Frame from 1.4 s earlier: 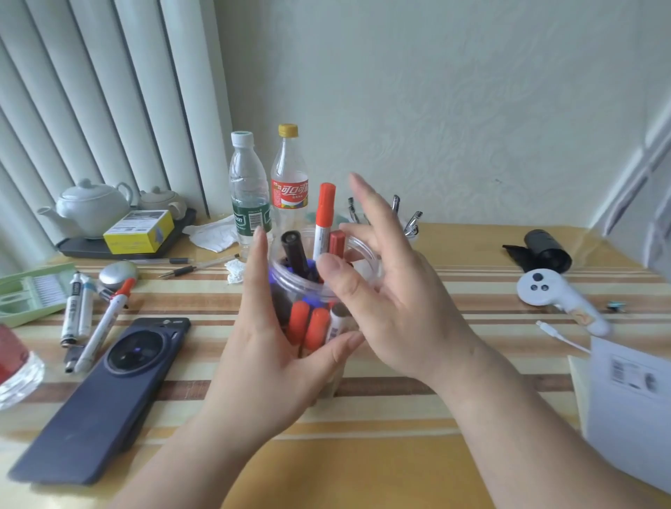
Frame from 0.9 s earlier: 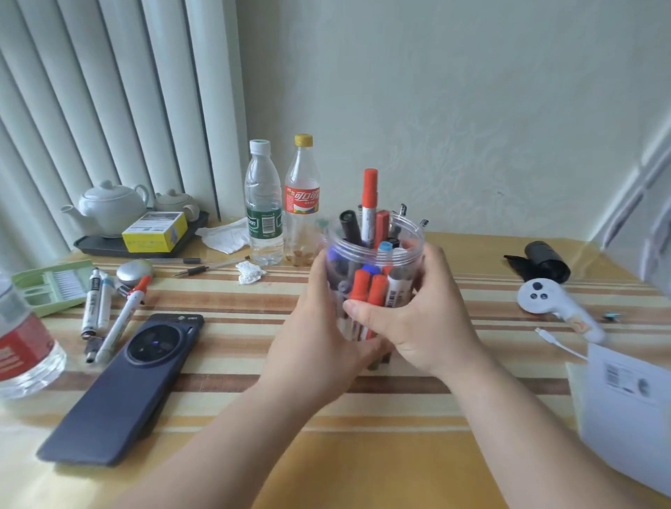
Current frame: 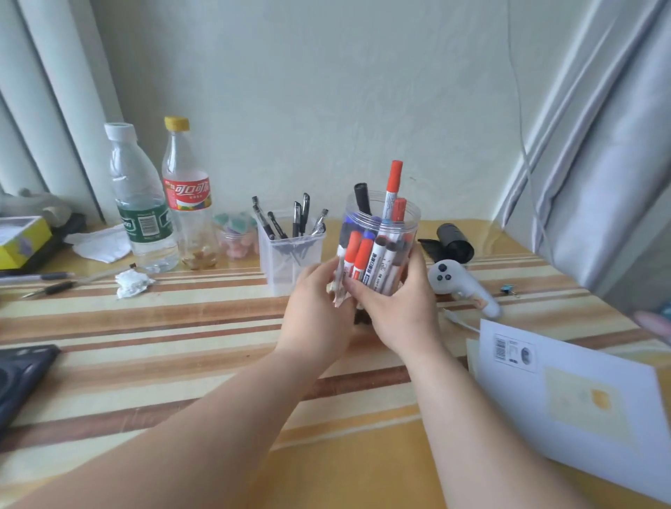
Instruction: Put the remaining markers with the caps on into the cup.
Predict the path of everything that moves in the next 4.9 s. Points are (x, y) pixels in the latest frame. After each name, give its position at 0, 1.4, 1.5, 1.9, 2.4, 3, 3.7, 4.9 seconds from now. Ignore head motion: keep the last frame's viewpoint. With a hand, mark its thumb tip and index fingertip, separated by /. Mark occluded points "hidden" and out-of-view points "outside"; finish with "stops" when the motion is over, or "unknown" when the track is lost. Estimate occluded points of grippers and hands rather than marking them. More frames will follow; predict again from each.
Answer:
left hand: (348, 296)/(349, 258) (147, 328)/(162, 352) (164, 335)/(166, 353) (202, 365)/(180, 393) (204, 359)/(185, 385) (186, 350)/(168, 377) (207, 353)/(193, 377) (64, 321)/outside
right hand: (341, 281)/(384, 242) (276, 358)/(311, 392) (270, 363)/(295, 395) (258, 380)/(260, 402) (252, 383)/(248, 396) (252, 384)/(248, 401) (263, 371)/(273, 398) (239, 345)/(244, 375)

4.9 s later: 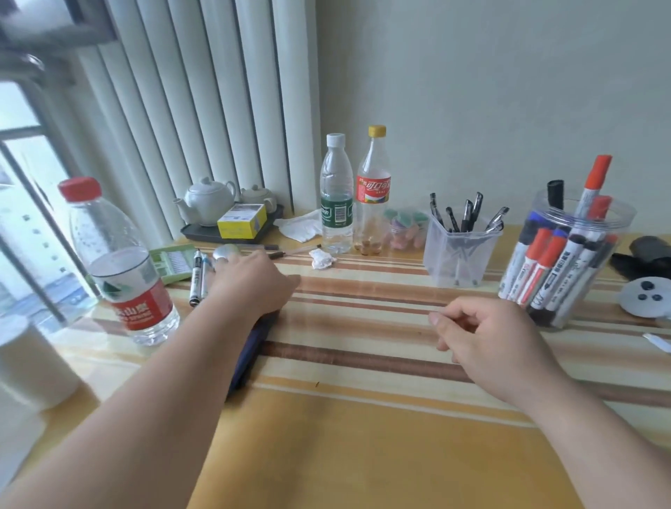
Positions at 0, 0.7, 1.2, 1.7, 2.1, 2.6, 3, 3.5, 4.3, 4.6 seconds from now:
clear plastic cup of markers: (563, 262) (563, 262) (563, 262) (563, 262) (564, 251) (438, 303) (452, 310) (465, 311) (458, 278) (508, 282)
white marker with red cap: hidden (363, 241) (463, 327) (603, 280) (654, 273) outside (539, 268) (561, 263) (470, 215) (533, 216)
left hand: (298, 275)/(257, 268) (362, 246)/(372, 238) (455, 320)/(435, 286) (557, 274)/(520, 233) (607, 277)/(558, 249) (468, 359)/(432, 266) (464, 356)/(433, 263) (475, 357)/(442, 266) (492, 326)/(452, 258) (511, 330)/(478, 244)
right hand: (433, 315)/(440, 341) (436, 315)/(431, 323) (457, 320)/(453, 298) (573, 267)/(564, 288) (623, 259)/(609, 291) (630, 270)/(657, 245) (518, 278)/(524, 280) (559, 264)/(570, 263) (473, 300)/(515, 258) (476, 317)/(509, 277)

